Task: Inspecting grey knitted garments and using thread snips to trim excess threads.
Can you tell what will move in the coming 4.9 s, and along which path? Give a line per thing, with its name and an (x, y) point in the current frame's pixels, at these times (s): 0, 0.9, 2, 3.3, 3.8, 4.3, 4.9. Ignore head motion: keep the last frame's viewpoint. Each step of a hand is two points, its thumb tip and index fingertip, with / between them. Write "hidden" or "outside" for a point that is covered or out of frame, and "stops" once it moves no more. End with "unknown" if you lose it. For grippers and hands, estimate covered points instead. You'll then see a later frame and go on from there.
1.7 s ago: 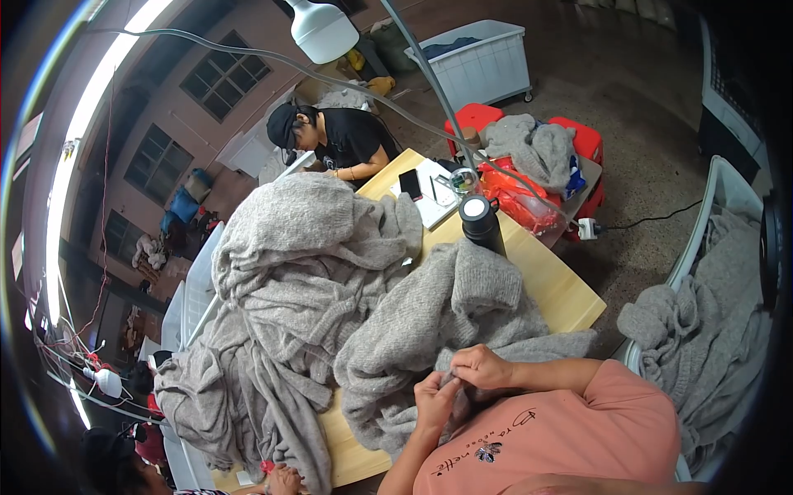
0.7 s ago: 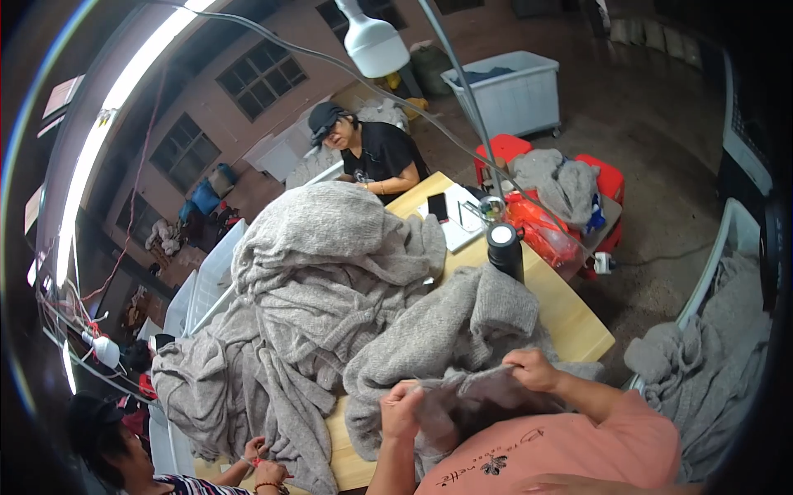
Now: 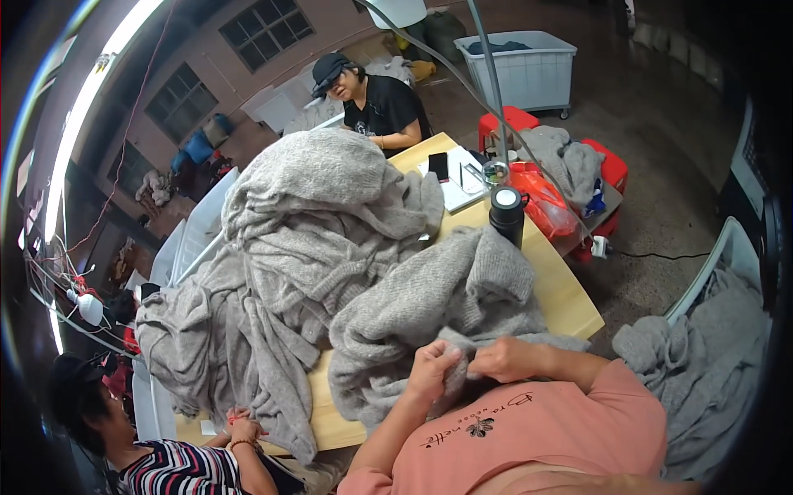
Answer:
grey knitted cardigan with jewelled buttons: (446, 356) (439, 352) (431, 355) (437, 365) (445, 366) (452, 374) (457, 380)
left hand: (453, 352)/(454, 350) (444, 354)/(446, 350) (445, 357)/(444, 357) (458, 377)/(455, 376) (463, 381)/(461, 381) (402, 366)/(404, 366) (412, 379)/(412, 376)
right hand: (485, 371)/(481, 370) (462, 359)/(456, 356) (459, 351)/(459, 349) (462, 373)/(466, 376) (457, 377)/(462, 377) (484, 378)/(476, 359) (507, 379)/(498, 372)

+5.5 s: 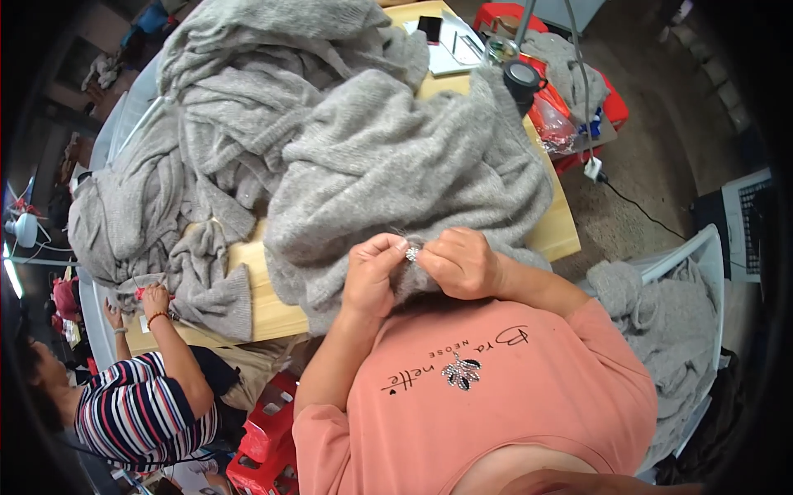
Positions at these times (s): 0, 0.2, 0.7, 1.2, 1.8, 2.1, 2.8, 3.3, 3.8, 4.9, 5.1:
grey knitted cardigan with jewelled buttons: (409, 257) (400, 254) (410, 264) (415, 258) (408, 257) (420, 266) (417, 268) (408, 268) (386, 270) (409, 259) (405, 269)
left hand: (404, 244)/(408, 247) (400, 249)/(403, 246) (403, 251)/(403, 244) (401, 251)/(404, 248) (407, 257)/(408, 245) (405, 252)/(409, 247) (402, 255)/(405, 247) (402, 259)/(405, 253) (378, 259)/(376, 256) (343, 250)/(350, 246) (313, 257)/(320, 251)
right hand: (431, 261)/(422, 257) (426, 258)/(420, 253) (428, 248)/(405, 239) (424, 247)/(414, 249) (433, 241)/(424, 240) (437, 243)/(428, 244) (432, 245)/(424, 243) (427, 251)/(415, 241) (417, 249)/(409, 242) (461, 258)/(457, 238) (464, 287)/(457, 256)

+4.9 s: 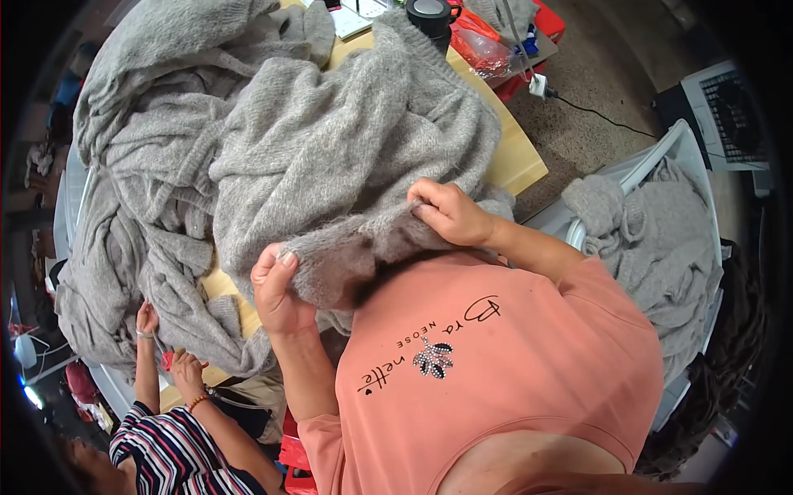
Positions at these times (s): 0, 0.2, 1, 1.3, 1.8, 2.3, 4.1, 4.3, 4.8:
grey knitted cardigan with jewelled buttons: (359, 241) (353, 257) (359, 261) (351, 244) (338, 242) (351, 248) (342, 255) (337, 259) (327, 262)
left hand: (288, 257)/(292, 251) (256, 278)/(261, 269) (309, 257)/(310, 245) (340, 242)/(346, 240) (336, 236)/(340, 234) (344, 244)/(342, 239) (348, 258)/(335, 243) (339, 259)/(342, 250) (321, 254)/(322, 244)
right hand: (417, 222)/(406, 202) (427, 252)/(407, 223) (423, 280)/(419, 286) (371, 250)/(365, 247) (353, 237)/(351, 234) (360, 239)/(352, 233) (355, 249)/(343, 243) (357, 254)/(346, 249) (335, 243)/(322, 243)

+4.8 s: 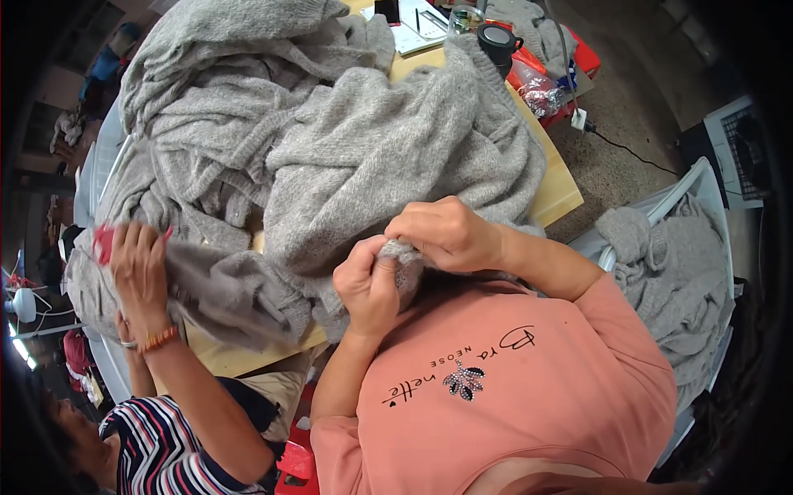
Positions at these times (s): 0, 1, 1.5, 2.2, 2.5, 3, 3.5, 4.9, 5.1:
grey knitted cardigan with jewelled buttons: (394, 257) (388, 349) (367, 365) (323, 351) (330, 338) (422, 401) (729, 381) (647, 271) (647, 271)
grey knitted cardigan: (396, 148) (396, 148) (396, 148) (396, 148) (396, 148) (396, 148) (396, 148) (396, 148) (402, 186)
left hand: (388, 249)/(390, 240) outside (268, 476)/(242, 473) (359, 365)/(298, 334) (343, 357)/(319, 329) (517, 378)/(528, 350) unknown
right hand: (405, 239)/(394, 237) (449, 165)/(441, 150) (404, 231)/(381, 238) (363, 348)/(354, 329) (377, 326)/(362, 316) (442, 336)/(385, 294) (682, 353)/(704, 323) (583, 321)/(590, 305) (541, 298)/(543, 273)

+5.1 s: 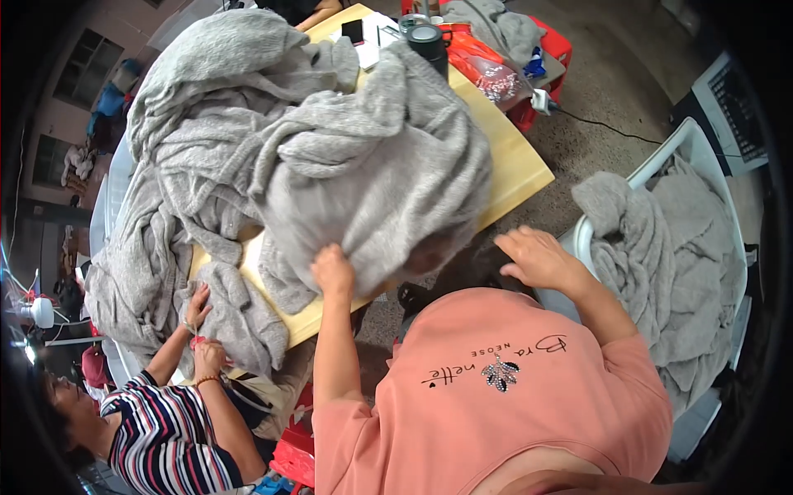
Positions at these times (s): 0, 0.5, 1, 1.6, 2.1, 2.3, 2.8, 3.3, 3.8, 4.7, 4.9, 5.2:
grey knitted cardigan: (372, 186) (351, 193) (357, 181) (360, 177) (313, 178) (356, 157) (372, 195) (356, 179) (361, 183) (353, 154) (342, 155) (342, 161)
left hand: (345, 260)/(339, 255) (325, 256)/(318, 243) (313, 259)/(317, 241) (420, 216)/(417, 186) (126, 142)/(107, 145) unknown
right hand: (510, 274)/(507, 248) (405, 153)/(397, 132) (446, 195)/(434, 158) (432, 207)/(426, 194) (479, 203)/(471, 200) (596, 104)/(589, 96) (425, 231)/(387, 169) (385, 191)/(383, 193) (398, 202)/(391, 184) (419, 202)/(400, 194) (396, 175)/(382, 166) (388, 180)/(378, 171)

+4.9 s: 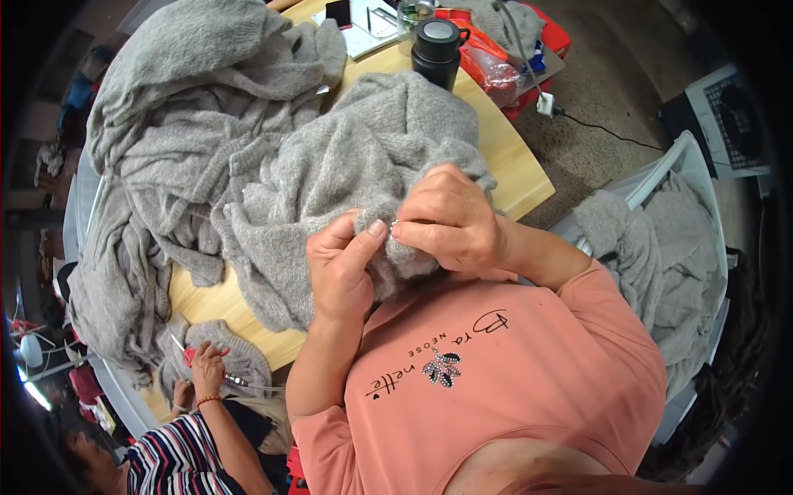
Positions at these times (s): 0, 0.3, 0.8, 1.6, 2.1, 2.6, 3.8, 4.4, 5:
left hand: (377, 226)/(380, 219) (377, 232)/(379, 225) (352, 248)/(361, 225) (361, 251)/(366, 230) (363, 238)/(359, 230) (363, 245)/(365, 243) (393, 233)/(399, 225) (377, 240)/(372, 224) (384, 244)/(383, 231)
right hand: (417, 236)/(404, 230) (403, 235)/(394, 229) (384, 232)/(377, 221) (393, 225)/(374, 217) (399, 195)/(388, 181) (373, 231)/(374, 225) (423, 247)/(416, 242) (397, 227)/(391, 227) (414, 239)/(401, 228)

